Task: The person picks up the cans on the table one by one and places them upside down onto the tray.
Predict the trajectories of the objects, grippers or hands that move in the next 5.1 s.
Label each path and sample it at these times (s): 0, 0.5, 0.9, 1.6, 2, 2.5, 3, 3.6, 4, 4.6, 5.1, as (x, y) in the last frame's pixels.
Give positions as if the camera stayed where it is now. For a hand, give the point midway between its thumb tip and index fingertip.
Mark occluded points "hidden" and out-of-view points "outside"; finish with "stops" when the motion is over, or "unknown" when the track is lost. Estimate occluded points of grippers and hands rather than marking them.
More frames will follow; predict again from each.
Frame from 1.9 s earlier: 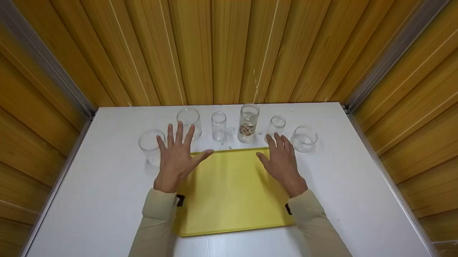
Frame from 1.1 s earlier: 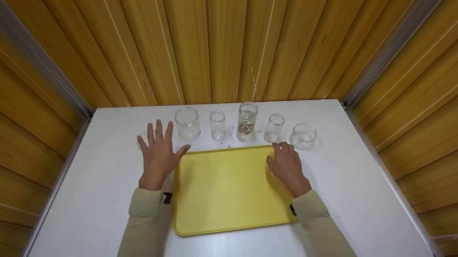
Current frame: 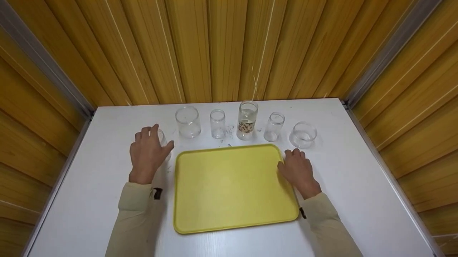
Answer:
large clear plastic can: (155, 146) (155, 146) (155, 146) (155, 146) (155, 146) (156, 146) (156, 145) (158, 144) (159, 143) (162, 141) (166, 139)

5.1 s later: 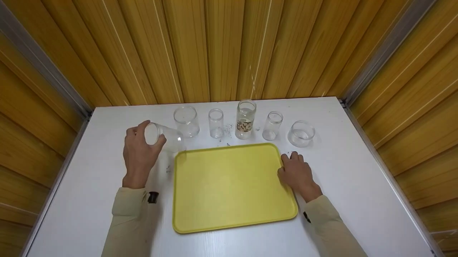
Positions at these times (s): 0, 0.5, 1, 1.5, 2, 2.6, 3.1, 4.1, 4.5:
large clear plastic can: (164, 138) (165, 136) (168, 136) (171, 136) (176, 136) (181, 135) (184, 134) (191, 134) (195, 133)
left hand: (159, 131) (159, 130) (159, 130) (159, 130) (161, 129) (164, 129) (167, 128) (174, 129) (177, 129)

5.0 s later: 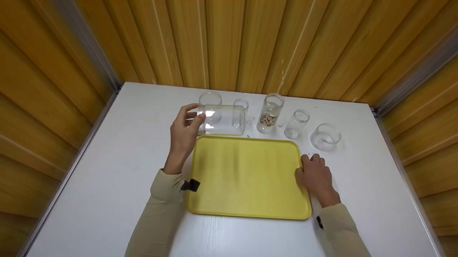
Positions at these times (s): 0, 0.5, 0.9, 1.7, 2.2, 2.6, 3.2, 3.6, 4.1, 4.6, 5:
large clear plastic can: (221, 120) (220, 121) (221, 121) (223, 122) (227, 123) (228, 123) (231, 125) (233, 126) (236, 127) (237, 129) (240, 129)
left hand: (204, 112) (204, 112) (205, 113) (206, 114) (209, 115) (211, 115) (214, 116) (217, 117) (219, 117) (221, 119) (224, 119)
right hand: (305, 167) (306, 167) (306, 168) (305, 159) (300, 149) (292, 140) (281, 131) (274, 131) (269, 131) stops

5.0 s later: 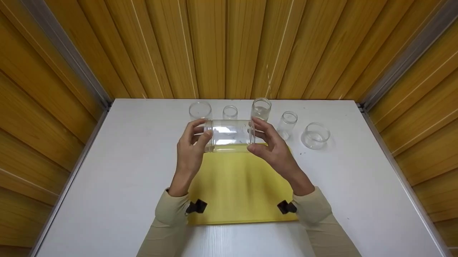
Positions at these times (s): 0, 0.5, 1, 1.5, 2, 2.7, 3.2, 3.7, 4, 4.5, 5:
large clear plastic can: (230, 136) (231, 136) (232, 137) (236, 137) (242, 135) (243, 135) (246, 134) (249, 135) (251, 134) (255, 134) (258, 133)
left hand: (213, 128) (215, 128) (215, 129) (213, 129) (196, 131) (196, 136) (192, 141) (189, 149) (189, 152) (191, 155) (191, 158)
right hand: (256, 134) (257, 135) (256, 136) (259, 136) (266, 134) (268, 133) (270, 134) (272, 136) (273, 135) (275, 134) (278, 132)

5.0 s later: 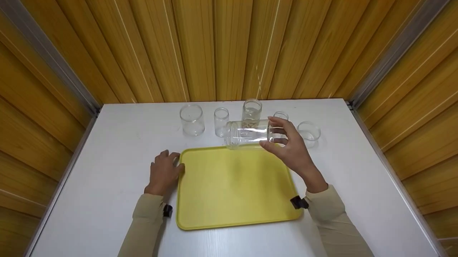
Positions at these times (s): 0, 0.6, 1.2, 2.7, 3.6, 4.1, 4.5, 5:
large clear plastic can: (250, 134) (255, 135) (260, 138) (265, 142) (269, 147) (269, 149) stops
right hand: (269, 133) (271, 133) (270, 136) (270, 137) (271, 138) (271, 140) stops

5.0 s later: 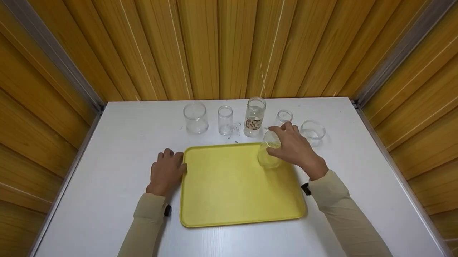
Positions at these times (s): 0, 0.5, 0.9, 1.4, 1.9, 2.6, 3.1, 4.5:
right hand: (273, 141) (272, 142) (271, 143) (271, 144) (270, 144) (271, 141) (276, 135) (294, 127)

